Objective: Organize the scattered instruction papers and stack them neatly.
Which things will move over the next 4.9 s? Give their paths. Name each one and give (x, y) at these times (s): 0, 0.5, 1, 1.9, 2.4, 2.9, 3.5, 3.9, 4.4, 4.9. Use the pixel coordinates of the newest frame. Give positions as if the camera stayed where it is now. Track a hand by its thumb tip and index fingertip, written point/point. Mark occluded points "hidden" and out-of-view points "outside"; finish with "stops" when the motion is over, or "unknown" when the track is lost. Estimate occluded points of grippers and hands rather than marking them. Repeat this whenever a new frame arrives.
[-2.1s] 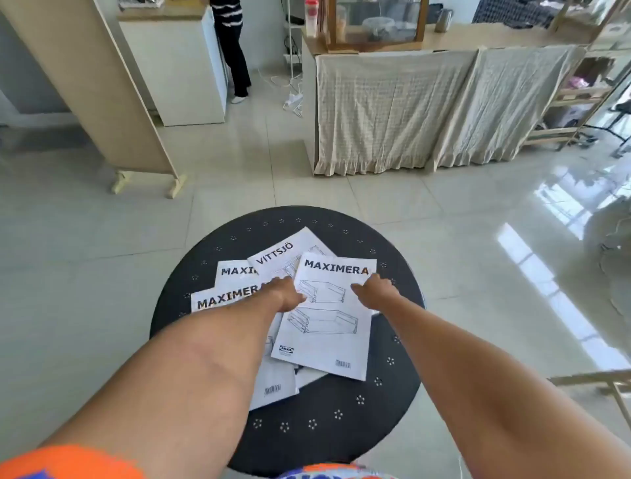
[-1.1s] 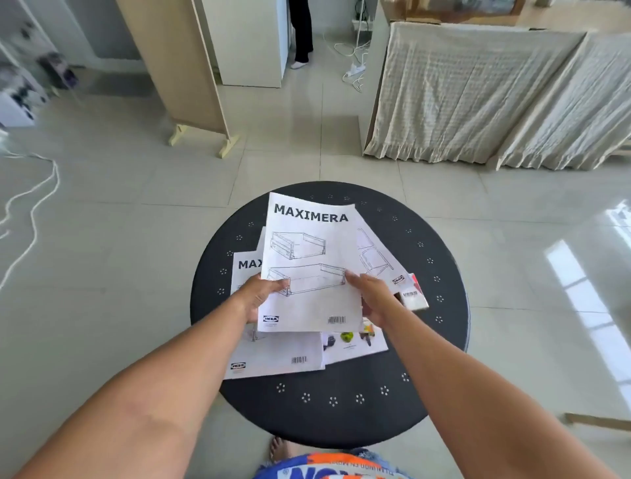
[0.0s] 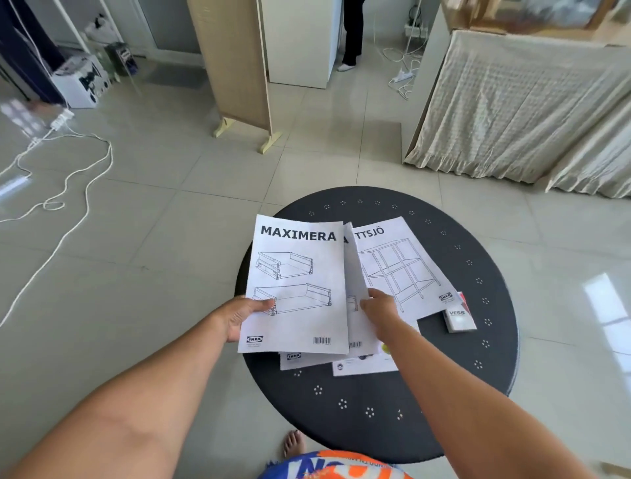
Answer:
white MAXIMERA instruction manual: (297, 286) (344, 271) (340, 260) (334, 258) (367, 258) (298, 263) (267, 287) (288, 273) (315, 274) (342, 275)
white MAXIMERA instruction manual: (306, 360) (306, 360) (306, 360) (306, 360) (306, 360) (358, 291) (338, 285) (357, 292) (378, 301) (402, 278)
white VITTSJÖ instruction manual: (396, 270) (396, 270) (406, 269) (411, 250) hidden hidden hidden hidden hidden hidden
left hand: (277, 308)/(279, 307) (334, 279)/(330, 282) (331, 272)/(322, 269) (319, 271)/(319, 267) (354, 262)/(350, 260) (280, 272)/(282, 267) (249, 298)/(249, 291) (269, 283)/(269, 276) (296, 281)/(298, 278) (326, 276)/(317, 273)
right hand: (367, 308)/(356, 295) (388, 294)/(375, 279) (418, 269)/(440, 258) (443, 256)/(437, 251) (408, 273)/(393, 265) (368, 286)/(385, 295) (353, 297)/(385, 290) (381, 296)/(381, 296) (392, 308)/(392, 306) (400, 294)/(390, 283)

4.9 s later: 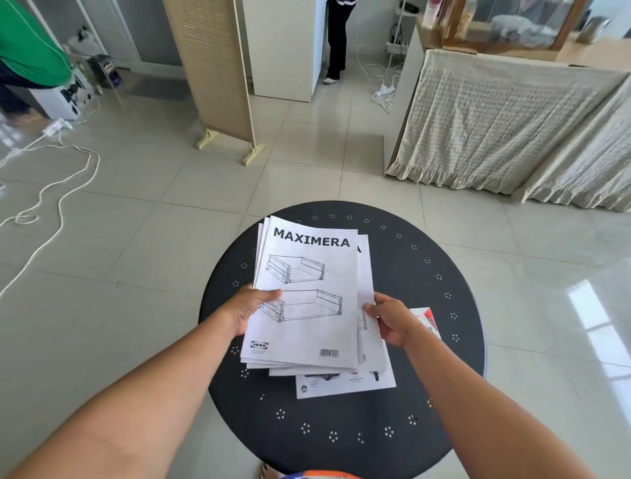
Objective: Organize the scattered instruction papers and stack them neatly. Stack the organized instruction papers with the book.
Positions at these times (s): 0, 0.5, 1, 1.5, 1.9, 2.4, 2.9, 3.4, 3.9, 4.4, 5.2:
white MAXIMERA instruction manual: (306, 293) (328, 284) (345, 267) (345, 265) (344, 273) (329, 267) (282, 274) (265, 284) (252, 268) (283, 248) (322, 212)
Thai visual dictionary book: (345, 380) (345, 380) (345, 380) (345, 380) (345, 380) (345, 380) (345, 380) (321, 336) (301, 301) (309, 246) (289, 244)
left hand: (287, 295)/(281, 291) (309, 290)/(306, 282) (323, 270)/(319, 253) (322, 279)/(319, 262) (318, 296)/(318, 279) (309, 301)/(311, 294) (269, 309)/(274, 296) (256, 318)/(257, 305) (238, 298)/(239, 287) (299, 287)/(306, 274) (286, 258)/(300, 267)
right hand: (365, 312)/(356, 300) (386, 267)/(358, 281) (366, 286)/(366, 268) (363, 287)/(364, 267) (362, 308)/(362, 290) (358, 285)/(355, 283) (349, 318)/(385, 320) (344, 331)/(381, 326) (374, 269)/(373, 277) (385, 243)/(383, 249) (350, 271)/(354, 273)

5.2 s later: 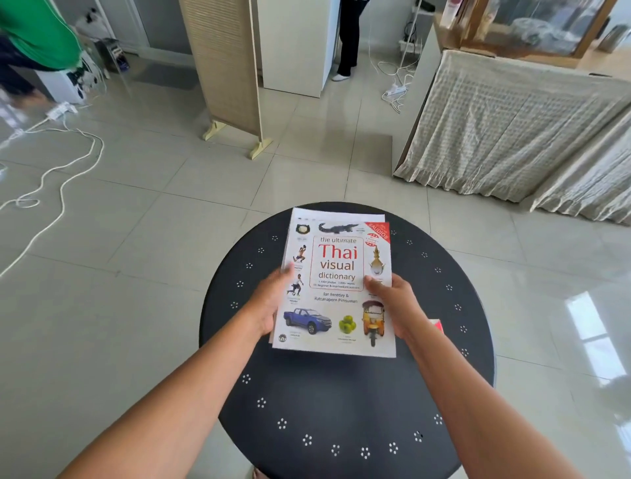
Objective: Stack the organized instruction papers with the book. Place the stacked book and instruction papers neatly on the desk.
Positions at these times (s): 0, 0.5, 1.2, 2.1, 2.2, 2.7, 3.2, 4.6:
white MAXIMERA instruction manual: (335, 216) (340, 227) (347, 261) (325, 223) (318, 237) (305, 251) stops
Thai visual dictionary book: (336, 283) (334, 300) (342, 304) (324, 291) (317, 298) (301, 308) stops
small red and white box: (436, 327) (436, 327) (436, 327) (436, 327) (436, 327) (436, 327) (436, 327) (393, 345)
left hand: (296, 263)/(309, 272) (303, 291)/(295, 275) (303, 308)/(295, 290) (282, 315)/(277, 315) (279, 319)/(273, 322) (268, 329)/(255, 329) (267, 326)/(255, 297) (335, 343)/(324, 307)
right hand: (362, 280)/(366, 281) (367, 301)/(371, 297) (369, 324)/(368, 304) (358, 316)/(362, 310) (352, 317)/(356, 315) (333, 328)/(345, 336) (341, 321)/(353, 334) (363, 349)/(390, 326)

